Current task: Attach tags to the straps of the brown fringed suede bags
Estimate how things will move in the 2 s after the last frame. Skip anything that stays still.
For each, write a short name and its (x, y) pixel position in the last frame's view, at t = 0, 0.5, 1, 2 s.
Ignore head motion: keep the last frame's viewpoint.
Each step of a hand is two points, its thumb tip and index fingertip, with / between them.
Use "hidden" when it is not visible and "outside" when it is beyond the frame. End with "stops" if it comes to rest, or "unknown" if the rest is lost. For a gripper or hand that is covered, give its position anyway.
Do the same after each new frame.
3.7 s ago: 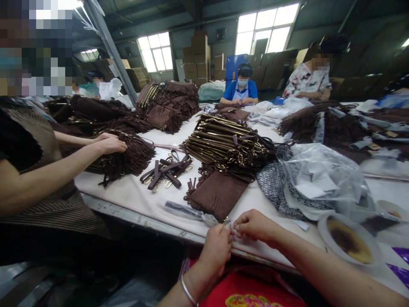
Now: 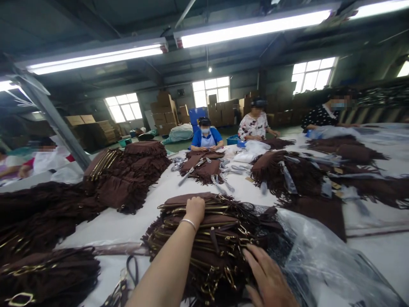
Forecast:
stack of brown fringed bags: (208, 247) (202, 266) outside outside
brown fringed suede bag: (198, 202) (188, 219) (184, 248) outside
left hand: (202, 206)/(203, 204) (173, 247)/(184, 232) (164, 287)/(180, 263) unknown
right hand: (253, 285)/(242, 255) outside/(215, 296) outside outside

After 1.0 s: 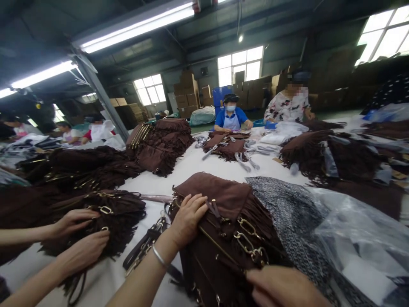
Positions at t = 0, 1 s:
stack of brown fringed bags: (220, 252) outside
brown fringed suede bag: (214, 195) (239, 256)
left hand: (198, 217)/(211, 204) outside
right hand: (256, 293)/(244, 279) outside

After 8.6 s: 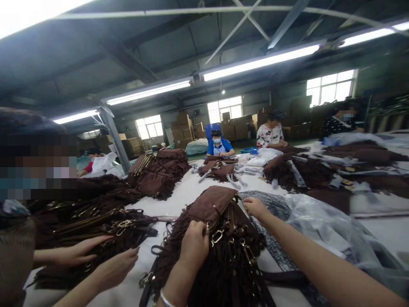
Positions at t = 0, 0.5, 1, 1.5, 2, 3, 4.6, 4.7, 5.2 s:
brown fringed suede bag: (214, 206) (210, 206) (211, 201) (212, 206) (209, 207) (223, 209) (233, 224) (234, 227) (229, 234)
left hand: (204, 232)/(207, 233) (202, 225)/(202, 233) (185, 211)/(182, 213) (192, 238)/(189, 243) (179, 232)/(179, 234) (191, 191)/(192, 192) (216, 232)/(222, 238) (221, 241)/(227, 245) (204, 284)/(212, 286)
right hand: (243, 206)/(241, 206) (232, 196)/(231, 188) unknown

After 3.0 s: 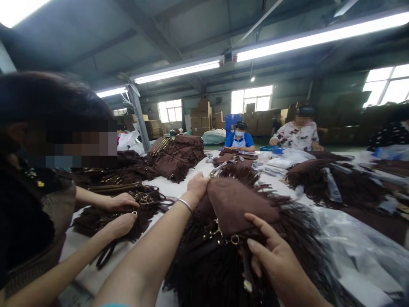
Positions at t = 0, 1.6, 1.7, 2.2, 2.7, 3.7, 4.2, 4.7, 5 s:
brown fringed suede bag: (240, 206) (255, 227) (255, 230) (246, 234) (242, 228) (244, 233) stops
brown strap with gold clasp: hidden hidden hidden hidden hidden (161, 233) (166, 229) outside outside
left hand: (207, 181)/(208, 181) (239, 233)/(246, 242) (244, 246)/(250, 251) (215, 281)/(223, 285) (232, 306)/outside (162, 237)/(164, 238) (168, 236)/(167, 234) unknown
right hand: (248, 237)/(247, 216) (267, 265)/(266, 232) (269, 260)/(267, 241) (288, 280)/(289, 290) (256, 281)/(242, 253) (262, 291)/(248, 273) unknown

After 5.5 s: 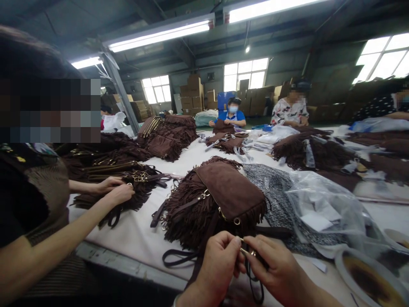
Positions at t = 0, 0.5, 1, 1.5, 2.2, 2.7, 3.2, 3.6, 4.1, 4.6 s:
brown strap with gold clasp: (254, 260) (248, 255) (249, 257) (246, 244) (253, 228) (234, 247) (235, 237) (236, 238) (236, 236) (236, 234)
left hand: (242, 237)/(240, 250) (240, 231)/(241, 241) (240, 226)/(242, 239) (232, 211)/(231, 222) (230, 201)/(234, 213) (243, 238)/(240, 242) (246, 239)/(242, 243) (247, 239)/(243, 243) unknown
right hand: (251, 253)/(242, 246) (248, 240)/(240, 234) (250, 239)/(240, 228) (246, 227)/(235, 217) (250, 225)/(248, 212) (284, 272)/(276, 272) (315, 239)/(311, 242) (323, 253)/(307, 246) (297, 217)/(292, 219) (302, 224)/(305, 229)

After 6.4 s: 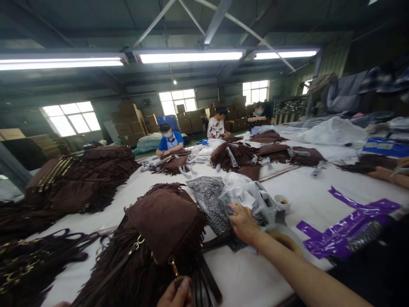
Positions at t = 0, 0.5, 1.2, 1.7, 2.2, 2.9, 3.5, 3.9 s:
brown strap with gold clasp: hidden hidden (176, 294) outside outside outside outside (197, 305)
small translucent plastic sleeve: hidden (234, 216) (237, 250) (196, 302) outside outside outside outside
right hand: (236, 223)/(230, 221) (234, 221)/(237, 225) (228, 245)/(224, 248) (193, 259)/(193, 264) (200, 280)/(211, 289) outside outside outside

